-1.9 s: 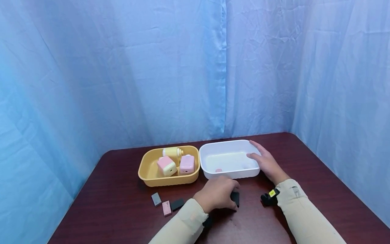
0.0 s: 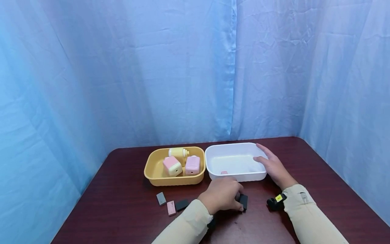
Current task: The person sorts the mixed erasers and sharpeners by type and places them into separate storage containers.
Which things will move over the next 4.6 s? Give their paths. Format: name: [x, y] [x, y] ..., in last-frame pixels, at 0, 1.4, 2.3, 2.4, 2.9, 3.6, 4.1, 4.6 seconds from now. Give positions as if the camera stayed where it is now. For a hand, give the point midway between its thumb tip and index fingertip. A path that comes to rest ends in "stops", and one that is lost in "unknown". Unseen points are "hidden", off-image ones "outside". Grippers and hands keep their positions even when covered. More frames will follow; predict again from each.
black eraser: [243, 202] [246, 191] [242, 181] [242, 180] [239, 175] [235, 170] [232, 166] [229, 164]
left hand: [246, 201] [249, 191] [245, 180] [244, 179] [241, 174] [237, 170] [234, 166] [232, 163]

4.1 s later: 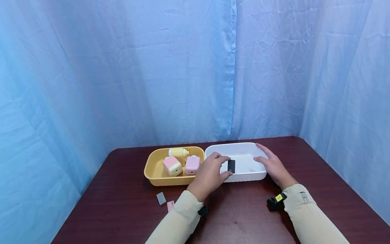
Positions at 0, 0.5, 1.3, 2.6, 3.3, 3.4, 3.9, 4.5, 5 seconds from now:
black eraser: [232, 166] [229, 163] [226, 161] [225, 163] [225, 162] [225, 163] [224, 163] hidden hidden

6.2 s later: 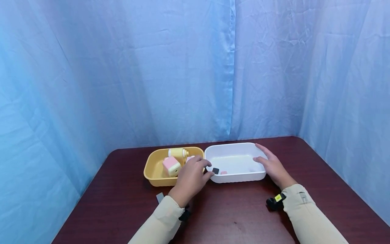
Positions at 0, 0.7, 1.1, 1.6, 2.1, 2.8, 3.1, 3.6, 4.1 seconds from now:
left hand: [215, 170] [208, 172] [200, 176] [188, 181] [176, 182] [169, 189] [167, 191] [165, 198] [164, 200]

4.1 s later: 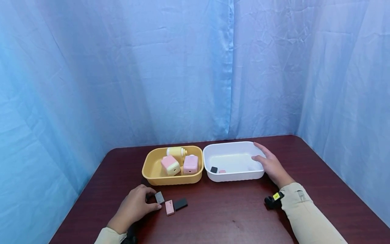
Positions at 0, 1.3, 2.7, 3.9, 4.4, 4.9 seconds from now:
grey eraser: [160, 197] [159, 196] [167, 186] [183, 170] [189, 164] [192, 157]
left hand: [163, 199] [161, 196] [170, 187] [185, 171] [190, 165] [194, 158]

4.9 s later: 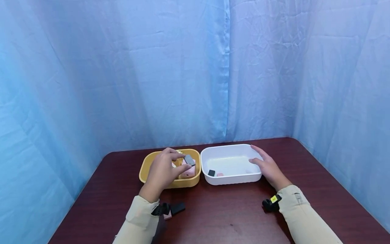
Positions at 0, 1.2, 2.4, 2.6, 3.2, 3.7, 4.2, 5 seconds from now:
grey eraser: [190, 161] [208, 151] [215, 152] [216, 156] [218, 159] [218, 161] stops
left hand: [192, 161] [210, 152] [216, 153] [218, 156] [221, 159] [221, 160] stops

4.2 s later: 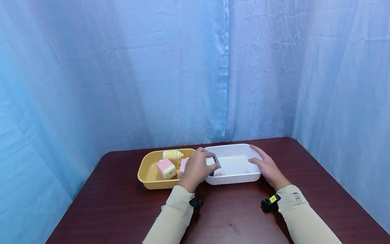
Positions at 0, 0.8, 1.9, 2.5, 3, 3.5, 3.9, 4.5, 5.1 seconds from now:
grey eraser: [217, 162] [217, 162] [217, 162] [214, 173] stops
left hand: [221, 161] [221, 161] [221, 162] [221, 162] [223, 163] [220, 162] [218, 164] [213, 166] [204, 168]

